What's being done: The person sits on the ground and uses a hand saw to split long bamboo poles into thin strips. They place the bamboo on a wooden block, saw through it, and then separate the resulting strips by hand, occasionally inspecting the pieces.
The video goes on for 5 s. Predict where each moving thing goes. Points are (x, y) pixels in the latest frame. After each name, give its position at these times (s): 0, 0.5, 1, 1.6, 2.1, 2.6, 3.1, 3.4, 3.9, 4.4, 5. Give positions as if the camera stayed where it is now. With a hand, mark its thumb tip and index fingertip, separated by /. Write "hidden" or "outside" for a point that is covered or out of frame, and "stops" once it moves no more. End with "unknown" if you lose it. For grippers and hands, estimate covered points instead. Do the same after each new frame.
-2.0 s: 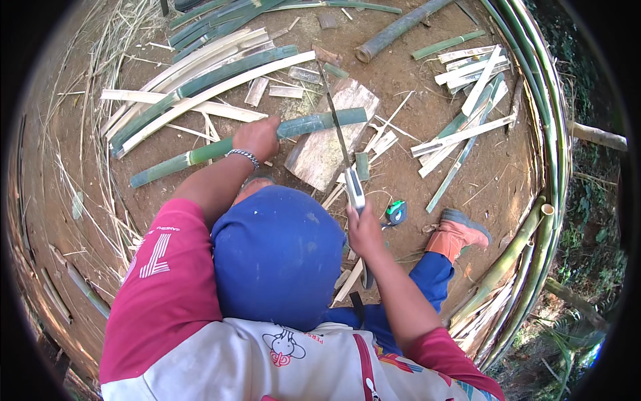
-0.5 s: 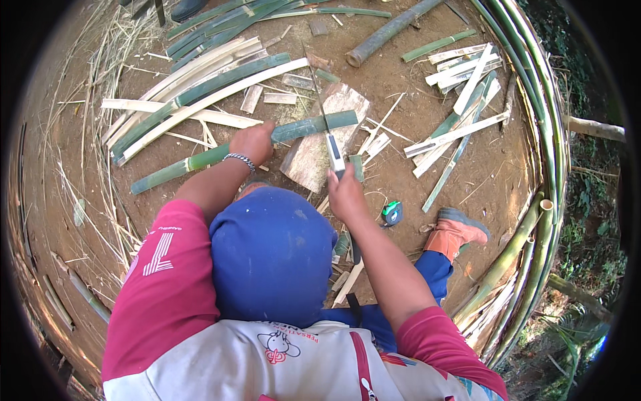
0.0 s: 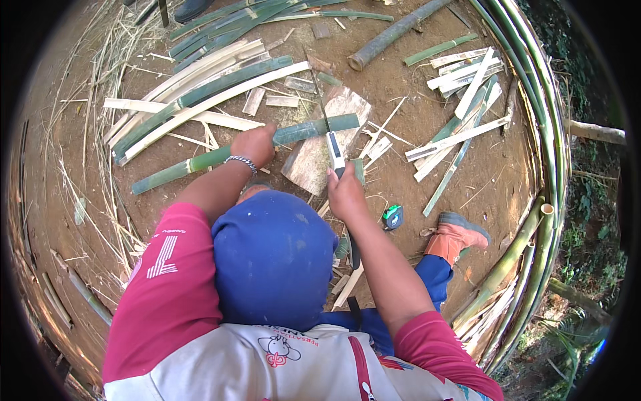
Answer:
hand saw with white and black handle: (334, 148) (330, 143) (331, 142) (335, 155) (338, 153) (339, 152) (344, 167) (342, 159) (329, 163) (330, 168) (344, 232)
wide green bamboo strip: (240, 148) (242, 149) (241, 146) (225, 150) (230, 152) (232, 151) (229, 153) (235, 150) (247, 147) (245, 157) (245, 156)
split green bamboo strip: (240, 149) (242, 149) (241, 147) (225, 150) (230, 152) (232, 151) (229, 153) (235, 150) (247, 147) (245, 157) (245, 156)
left hand: (268, 144)/(268, 134) (267, 145)/(266, 135) (268, 142)/(269, 136) (265, 141)/(265, 135) (271, 144)/(271, 137) (271, 145)/(271, 136) (270, 145)/(271, 137) (272, 145)/(273, 135) (267, 144)/(267, 135) (266, 154)/(268, 145) (264, 157)/(265, 147)
right hand: (332, 176)/(345, 175) (329, 173)/(342, 170) (329, 164)/(341, 163) (333, 185)/(342, 181) (335, 184)/(348, 175) (337, 182)/(350, 172) (342, 202)/(355, 190) (340, 186)/(350, 184) (330, 193)/(345, 188) (331, 191)/(345, 187) (342, 259)/(353, 250)

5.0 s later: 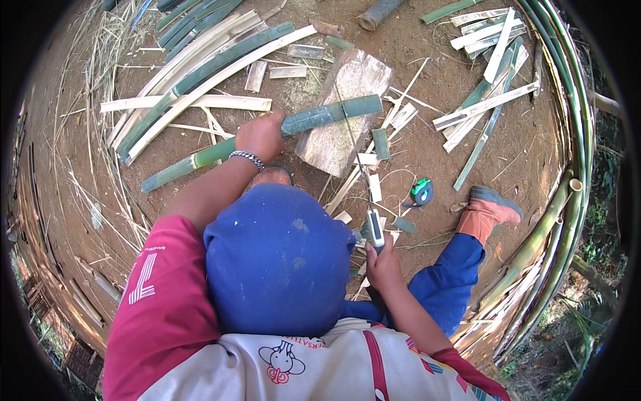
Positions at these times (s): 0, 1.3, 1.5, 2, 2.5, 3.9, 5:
hand saw with white and black handle: (371, 211) (375, 214) (352, 130) (356, 147) (366, 132) (364, 300) (364, 300)
wide green bamboo strip: (255, 137) (256, 138) (254, 137) (253, 137) (237, 142) (113, 206) hidden
split green bamboo strip: (255, 137) (256, 138) (254, 137) (253, 137) (237, 142) (113, 206) hidden
left hand: (277, 136)/(277, 126) (277, 136)/(277, 124) (278, 130)/(280, 124) (275, 128)/(278, 122) (278, 132)/(277, 123) (262, 249)/(277, 116) unknown
right hand: (368, 245)/(380, 234) (368, 239)/(382, 229) (351, 167)/(366, 161) (351, 175)/(367, 171) (363, 165)/(376, 158) (566, 338)/(544, 278) (365, 194)/(369, 194)

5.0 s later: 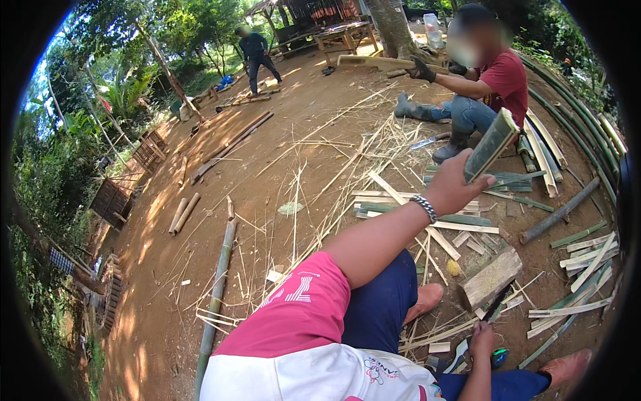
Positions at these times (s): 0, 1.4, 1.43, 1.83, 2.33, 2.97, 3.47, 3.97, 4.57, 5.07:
wide green bamboo strip: (475, 165) (494, 216) (494, 216) (500, 215) (498, 217) (495, 219) (498, 214) (479, 192) (435, 174) (440, 158)
split green bamboo strip: (479, 167) (497, 212) (496, 213) (504, 214) (503, 216) (500, 218) (503, 214) (484, 193) (434, 174) (450, 192)
left hand: (492, 182)/(477, 161) (516, 231)/(509, 202) (516, 232)/(509, 202) (514, 236)/(507, 204) (511, 239)/(505, 206) (506, 244)/(507, 215) (508, 237)/(504, 209) (491, 207)/(483, 179) (453, 169)/(439, 146) (447, 166)/(440, 150)
right hand: (477, 325)/(477, 328) (545, 319)/(562, 299) (553, 324)/(570, 304) unknown

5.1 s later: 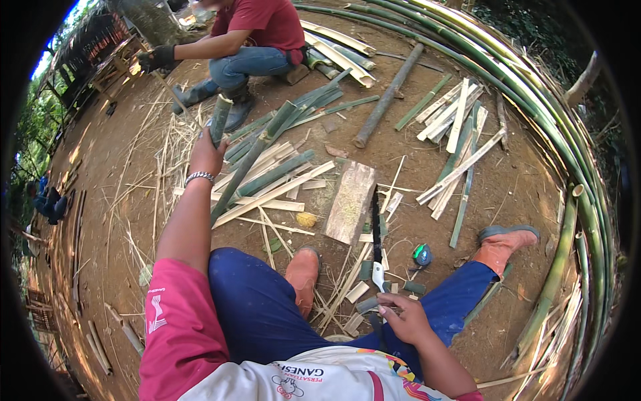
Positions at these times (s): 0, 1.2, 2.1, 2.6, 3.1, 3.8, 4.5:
wide green bamboo strip: (214, 135) (283, 155) (271, 153) (287, 147) (300, 116) (384, 169) (415, 149)
green bamboo strip with pale inner side: (463, 167) (463, 167) (469, 165) (490, 185) (523, 160) (472, 193) (447, 152)
split green bamboo strip: (250, 158) (303, 197) stops
left hand: (227, 138)/(211, 127) (288, 122)/(278, 114) (292, 172)/(294, 163) (300, 170)/(307, 168) (314, 134)/(318, 138) (401, 81)/(401, 101) (430, 85)/(428, 108)
right hand: (383, 310)/(382, 296) (370, 322)/(370, 305) (424, 199)/(439, 204) (461, 213)/(455, 206) (456, 249)/(456, 233) (420, 289)/(417, 269) (418, 302)/(420, 282)

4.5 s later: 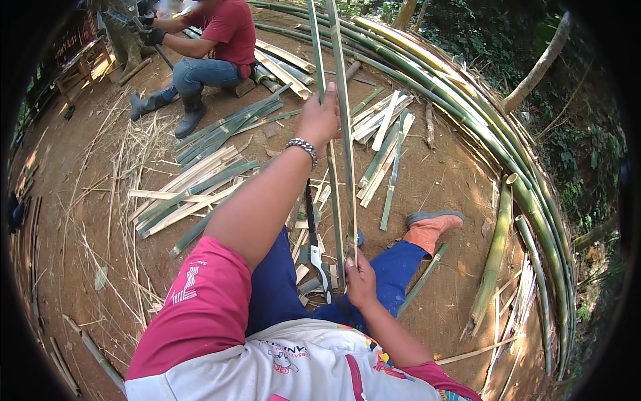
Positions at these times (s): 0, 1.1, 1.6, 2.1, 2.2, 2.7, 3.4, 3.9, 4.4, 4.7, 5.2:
wide green bamboo strip: (327, 130) (328, 133) (350, 115) (335, 128) (336, 132) (341, 135) (332, 125) (324, 123) (312, 102) (316, 87) (309, 112)
green bamboo strip with pale inner side: (346, 125) (334, 127) (355, 109) (342, 128) (342, 132) (349, 134) (342, 124) (335, 122) (323, 92) (327, 75) (317, 112)
left hand: (334, 83)/(337, 102) (346, 96)/(342, 103) (377, 126)/(364, 131) (363, 107)/(350, 112) (362, 103)/(349, 109) (374, 110)/(359, 115) (361, 103)/(347, 108) (353, 104)/(338, 104) (335, 103)/(318, 101) (341, 112)/(328, 110) (340, 99)/(327, 103)
right hand: (349, 261)/(349, 245) (330, 262)/(341, 249) (342, 232)/(360, 216) (358, 231)/(347, 226) (356, 232)/(341, 231) (349, 223)/(336, 225) (322, 246)/(316, 248) (321, 228)/(335, 218) (316, 264)/(319, 262) (316, 274)/(325, 255) (344, 214)/(316, 216)

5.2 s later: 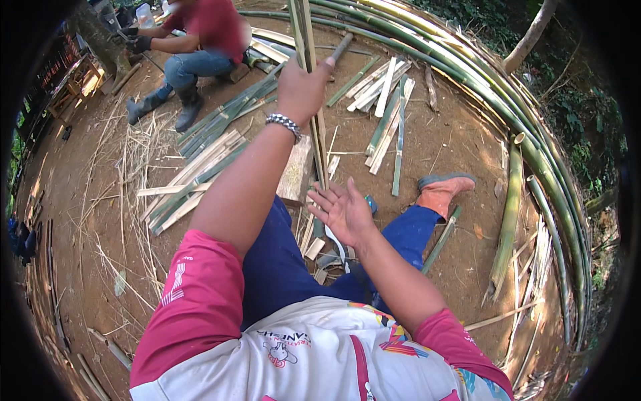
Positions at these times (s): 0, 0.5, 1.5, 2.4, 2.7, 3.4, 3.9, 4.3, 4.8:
wide green bamboo strip: (304, 80) (308, 86) (491, 94) (482, 136) (461, 146) (350, 134) (302, 71) (221, 98) (254, 163)
green bamboo strip with pale inner side: (312, 80) (316, 86) (473, 89) (460, 141) (439, 154) (339, 146) (287, 92) (216, 107) (248, 170)
left hand: (334, 64)/(322, 70) (334, 60)/(321, 67) (368, 165)/(363, 149) (355, 192)/(349, 174) (372, 174)/(369, 139) (397, 141)/(359, 138) (326, 77)/(301, 94) (243, 70)/(230, 81) (263, 163)/(259, 159)
right hand: (353, 180)/(325, 185) (354, 179)/(323, 189) (487, 72)/(476, 64) (464, 124)/(461, 131) (422, 138)/(422, 148) (304, 172)/(320, 141) (280, 174)/(304, 127) (342, 209)/(354, 191) (340, 264)/(344, 257)

